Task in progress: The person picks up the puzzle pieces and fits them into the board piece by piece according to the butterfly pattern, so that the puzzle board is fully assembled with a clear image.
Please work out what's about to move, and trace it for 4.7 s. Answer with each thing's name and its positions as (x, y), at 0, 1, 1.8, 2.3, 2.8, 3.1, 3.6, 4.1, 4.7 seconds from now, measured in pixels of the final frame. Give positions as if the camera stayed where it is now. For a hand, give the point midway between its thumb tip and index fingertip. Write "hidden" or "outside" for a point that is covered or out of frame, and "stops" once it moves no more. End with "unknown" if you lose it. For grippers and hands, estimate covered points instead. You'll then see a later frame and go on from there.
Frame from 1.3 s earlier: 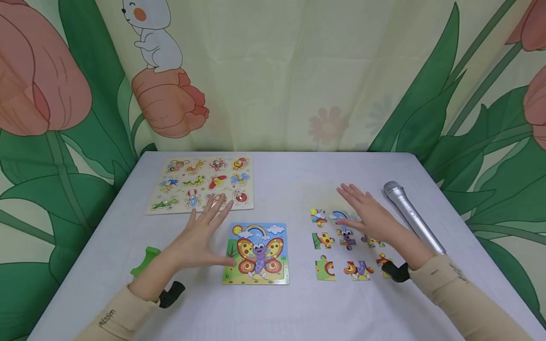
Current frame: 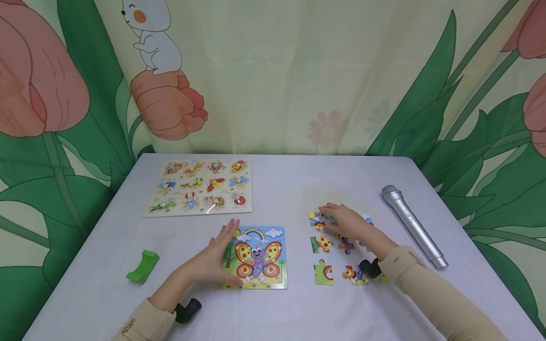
butterfly puzzle board: (255, 257) (259, 254) (263, 244) stops
sun corner puzzle piece: (317, 220) (316, 220) (300, 219) (279, 222) (265, 227) (254, 228) (246, 228) stops
right hand: (324, 220) (323, 220) (306, 220) (285, 225) (269, 231) (260, 231) (249, 231) (247, 231) (258, 227)

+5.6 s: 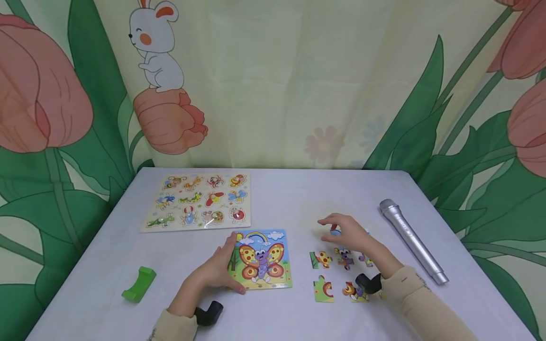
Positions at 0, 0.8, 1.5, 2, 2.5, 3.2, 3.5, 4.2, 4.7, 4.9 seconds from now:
rainbow puzzle piece: (336, 233) (339, 236) (338, 236) (329, 234) (312, 234) (274, 238) (260, 240) stops
right hand: (323, 232) (344, 236) (344, 237) (336, 235) (318, 235) (282, 241) (268, 243) (261, 246) stops

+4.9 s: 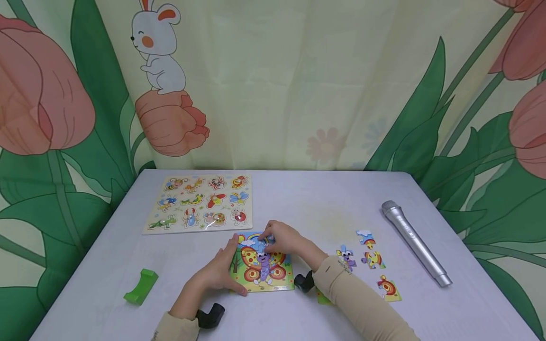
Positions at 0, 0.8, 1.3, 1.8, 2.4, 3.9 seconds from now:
right hand: (262, 248) (279, 239) (309, 238) (339, 238) (365, 238) (372, 239)

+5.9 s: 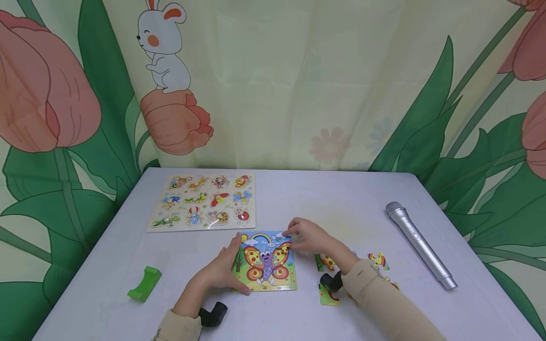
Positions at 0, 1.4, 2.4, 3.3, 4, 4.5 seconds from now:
right hand: (289, 244) (283, 247) (282, 244) (317, 248) (331, 261) (330, 265)

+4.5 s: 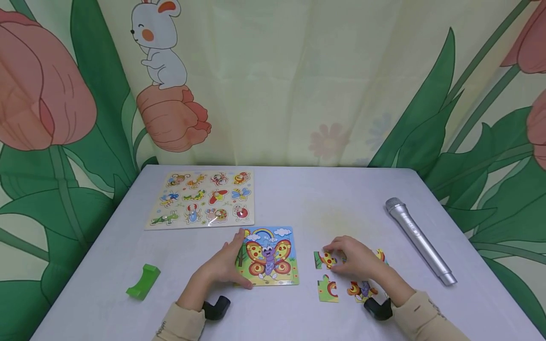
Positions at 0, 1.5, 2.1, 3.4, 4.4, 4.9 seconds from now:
tree and wing puzzle piece: (325, 259) (270, 255) (250, 252) stops
right hand: (330, 263) (274, 259) (255, 257) (254, 258) (258, 256) (278, 247)

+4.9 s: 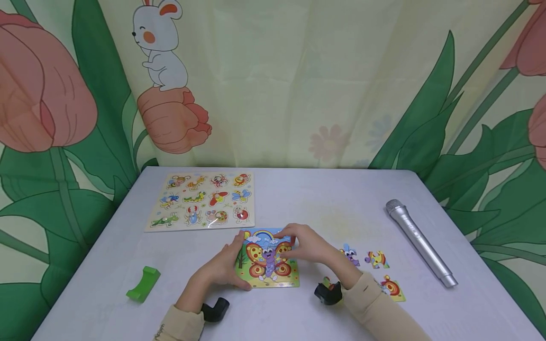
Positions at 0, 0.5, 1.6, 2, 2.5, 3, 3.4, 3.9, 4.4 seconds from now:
butterfly face puzzle piece: (350, 254) (350, 254) (350, 254) (350, 257) (349, 257) (345, 256) (330, 252) (305, 251) (283, 251)
right hand: (279, 248) (306, 243) (355, 249) (357, 257) (356, 258) (352, 258) (338, 255) (310, 253) (288, 254)

